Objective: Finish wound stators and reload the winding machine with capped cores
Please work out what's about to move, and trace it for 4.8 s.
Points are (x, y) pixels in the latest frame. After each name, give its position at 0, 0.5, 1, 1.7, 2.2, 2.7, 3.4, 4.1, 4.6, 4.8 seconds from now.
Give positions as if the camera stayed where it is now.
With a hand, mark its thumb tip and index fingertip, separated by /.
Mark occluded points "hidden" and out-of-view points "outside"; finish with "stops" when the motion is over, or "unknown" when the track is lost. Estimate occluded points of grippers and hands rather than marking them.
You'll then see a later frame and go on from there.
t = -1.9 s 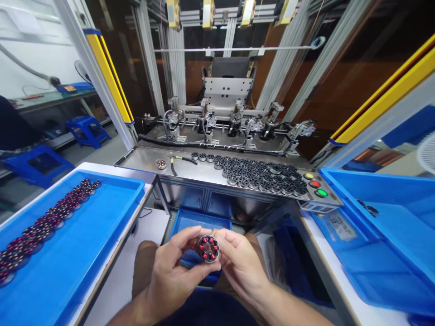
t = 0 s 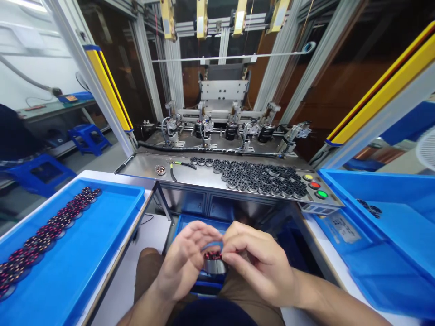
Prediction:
stator with red windings: (213, 263) (209, 247) (209, 236) (212, 243) (212, 236) (210, 234) (210, 239) (208, 242) (210, 249) (212, 258)
left hand: (192, 249)/(205, 238) (204, 265)/(197, 235) (209, 252)/(209, 229) (206, 255)/(198, 229) (215, 251)/(212, 224) (209, 246)/(204, 225) (210, 258)/(200, 221) (210, 253)/(207, 226) (208, 257)/(213, 234) (210, 268)/(218, 246)
right hand: (226, 251)/(224, 262) (226, 234)/(224, 247) (229, 231)/(226, 246) (229, 226)/(229, 240) (232, 222)/(231, 238) (227, 226)/(229, 243) (221, 239)/(204, 237) (225, 239)/(227, 251) (230, 258)/(229, 259) (229, 240)/(235, 252)

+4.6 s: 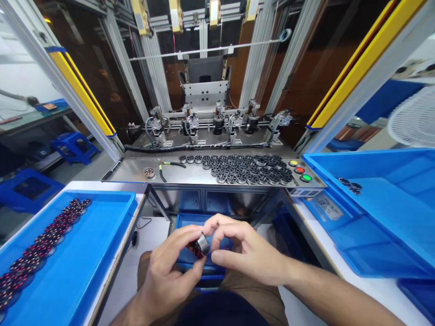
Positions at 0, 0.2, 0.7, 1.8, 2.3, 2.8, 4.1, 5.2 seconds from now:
stator with red windings: (200, 246) (201, 255) (185, 260) (139, 251) (176, 239) (180, 246) (186, 262) (178, 254)
green and black wire cutters: (167, 168) (167, 168) (167, 168) (171, 161) (213, 267) (206, 270) (211, 275) (214, 283)
left hand: (199, 254)/(201, 231) (201, 265)/(205, 242) (185, 265)/(188, 248) (145, 261)/(136, 250) (178, 248)/(174, 238) (182, 256)/(180, 244) (189, 272)/(183, 252) (173, 260)/(173, 254)
right hand: (214, 254)/(217, 254) (213, 236)/(222, 246) (202, 248)/(202, 261) (166, 164)/(168, 165) (210, 288)/(197, 249) (209, 283)/(191, 253) (217, 289)/(190, 251) (225, 310)/(194, 266)

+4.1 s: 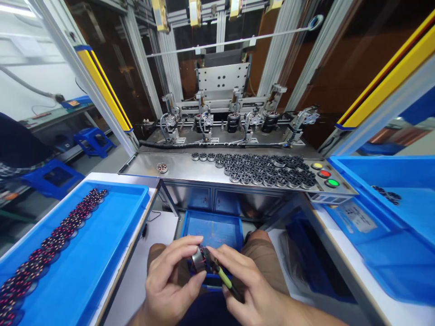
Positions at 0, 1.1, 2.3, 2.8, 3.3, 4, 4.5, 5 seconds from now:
stator with red windings: (200, 259) (191, 250) (187, 252) (177, 241) (62, 286) (48, 243) hidden hidden
stator with copper windings: (162, 168) (162, 168) (162, 168) (162, 168) (162, 168) (162, 168) (163, 168) (172, 180)
green and black wire cutters: (223, 275) (225, 283) (230, 263) (222, 239) (178, 161) (181, 163) stops
left hand: (202, 270)/(197, 249) (185, 255)/(187, 250) (182, 255)/(186, 253) (178, 245)/(167, 227) (73, 279)/(63, 271) (63, 239)/(55, 232) (162, 162)/(161, 160) (180, 182)/(167, 164)
right hand: (230, 290)/(203, 249) (239, 313)/(208, 264) (233, 285)/(216, 246) (216, 249)/(209, 244) (174, 171)/(176, 170) unknown

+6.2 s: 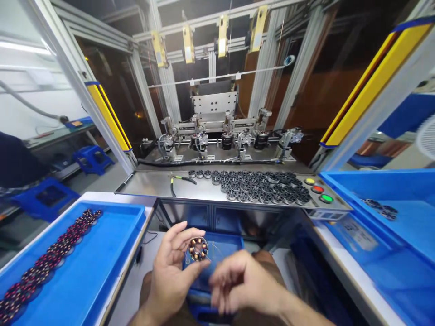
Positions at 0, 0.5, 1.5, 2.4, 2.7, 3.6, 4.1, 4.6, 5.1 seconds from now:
stator with copper windings: (198, 248) (201, 264) (204, 267) (199, 278) (199, 282) (198, 284) (199, 284) (203, 288) (206, 281)
left hand: (205, 256)/(184, 222) (211, 278)/(190, 232) (218, 284)/(206, 251) (205, 282)/(201, 263) (204, 285)/(200, 267) (201, 289)/(201, 265) (200, 294)/(202, 269) (214, 307)/(207, 269) (218, 298)/(210, 263)
right hand: (224, 297)/(213, 289) (222, 294)/(233, 300) (224, 273)/(228, 283) (210, 285)/(215, 264) (215, 263)/(216, 271) (218, 283)/(218, 294) (217, 289)/(215, 301) outside/(205, 291) (221, 296)/(214, 304)

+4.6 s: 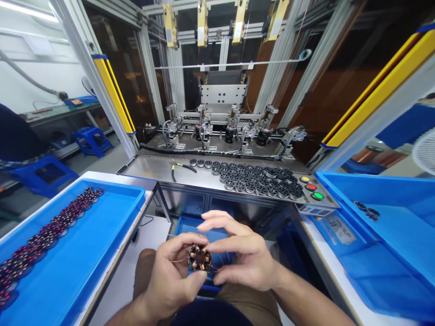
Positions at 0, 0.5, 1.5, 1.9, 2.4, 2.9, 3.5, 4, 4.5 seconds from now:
stator with copper windings: (199, 258) (202, 252) (200, 242) (200, 243) (204, 241) (205, 248) (202, 248) (205, 248) (206, 246)
left hand: (209, 270)/(206, 241) (213, 263)/(208, 237) (190, 251)/(207, 238) (189, 256)/(192, 239) (201, 255)/(204, 237) (207, 260)/(198, 234) (199, 258)/(194, 234) (203, 249)/(213, 245) (207, 256)/(208, 233)
right hand: (217, 289)/(204, 255) (217, 261)/(212, 264) (216, 237)/(210, 248) (213, 233)/(213, 250) (220, 245)/(215, 252) (213, 232)/(215, 250) (210, 232)/(214, 250) (220, 254)/(215, 251) (214, 259)/(212, 236)

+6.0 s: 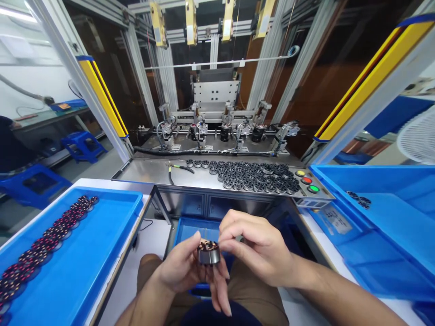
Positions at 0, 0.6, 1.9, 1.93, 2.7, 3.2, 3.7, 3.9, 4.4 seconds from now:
stator with copper windings: (209, 253) (212, 254) (210, 236) (211, 237) (212, 241) (212, 245) (206, 264) (188, 244) (160, 245)
left hand: (198, 228)/(221, 258) (205, 229)/(228, 258) (211, 254)/(207, 229) (213, 257)/(209, 229) (215, 253)/(211, 226) (214, 255)/(215, 235) (207, 274)/(209, 252) (189, 255)/(186, 232) (157, 245)/(155, 237)
right hand: (221, 237)/(220, 250) (228, 235)/(226, 245) (229, 230)/(206, 250) (229, 233)/(206, 249) (231, 245)/(231, 255) (246, 234)/(240, 241) (225, 222)/(235, 230) (204, 188)/(206, 185) (168, 175)/(173, 168)

